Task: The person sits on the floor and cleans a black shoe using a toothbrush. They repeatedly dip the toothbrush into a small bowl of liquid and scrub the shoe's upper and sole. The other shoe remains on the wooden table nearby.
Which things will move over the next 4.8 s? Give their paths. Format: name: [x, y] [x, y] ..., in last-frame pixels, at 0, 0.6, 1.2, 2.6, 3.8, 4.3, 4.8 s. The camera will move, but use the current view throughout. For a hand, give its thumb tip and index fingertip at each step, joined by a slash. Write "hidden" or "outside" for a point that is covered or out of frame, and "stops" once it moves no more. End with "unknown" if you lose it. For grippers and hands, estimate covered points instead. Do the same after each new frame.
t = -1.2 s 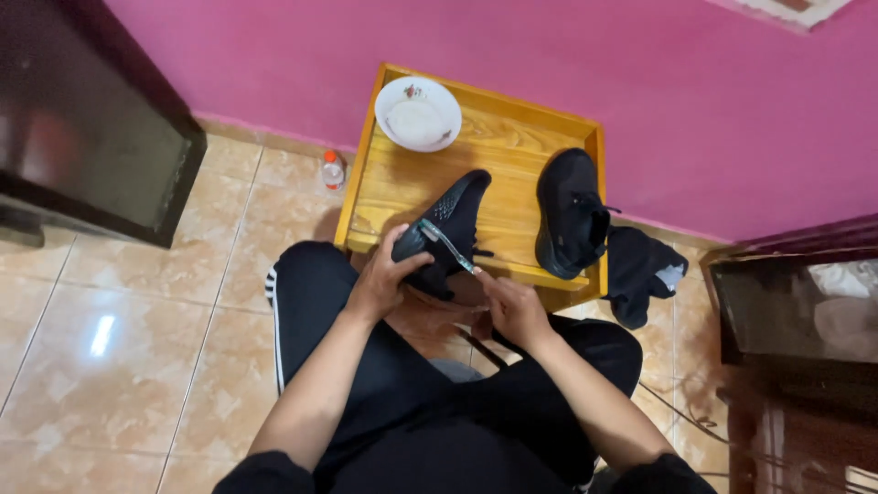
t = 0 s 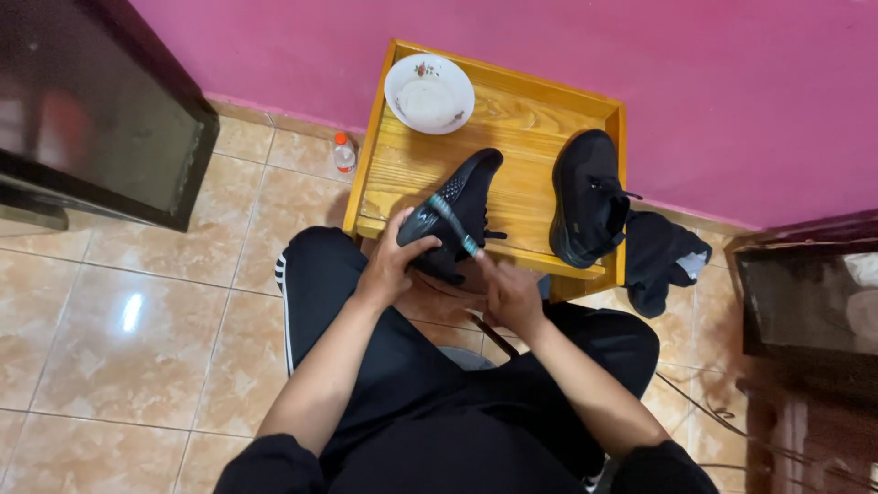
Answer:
black sneaker: [451, 215] [449, 214] [452, 218] [454, 216] [482, 210] stops
teal and white toothbrush: [460, 231] [445, 243] [468, 212] [518, 179] [490, 234] [496, 221] [498, 214]
left hand: [406, 266]/[439, 241] [405, 263]/[439, 241] [407, 260]/[442, 246] [402, 261]/[437, 249] [442, 244]/[430, 177] [444, 240]/[447, 187] [447, 238]/[445, 186]
right hand: [491, 276]/[474, 257] [487, 280]/[469, 261] [513, 242]/[492, 220] [519, 213]/[512, 206] [524, 282]/[509, 263] [522, 274]/[507, 259] [522, 271]/[508, 251]

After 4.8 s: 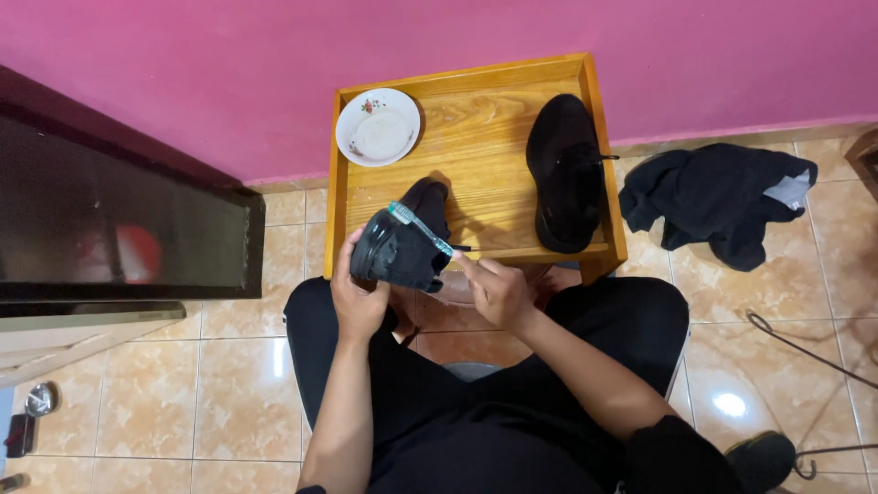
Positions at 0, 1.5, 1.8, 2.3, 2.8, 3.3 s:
teal and white toothbrush: [429, 235] [428, 249] [415, 279] [420, 272] [421, 268] [464, 172]
left hand: [385, 272]/[360, 227] [394, 267]/[374, 230] [394, 267]/[374, 231] [390, 268]/[374, 229] [399, 266]/[380, 226] [370, 266]/[352, 234]
right hand: [473, 283]/[450, 269] [475, 295]/[456, 281] [470, 300]/[457, 292] [479, 292]/[468, 291] [497, 288]/[482, 286] [495, 213]/[484, 193]

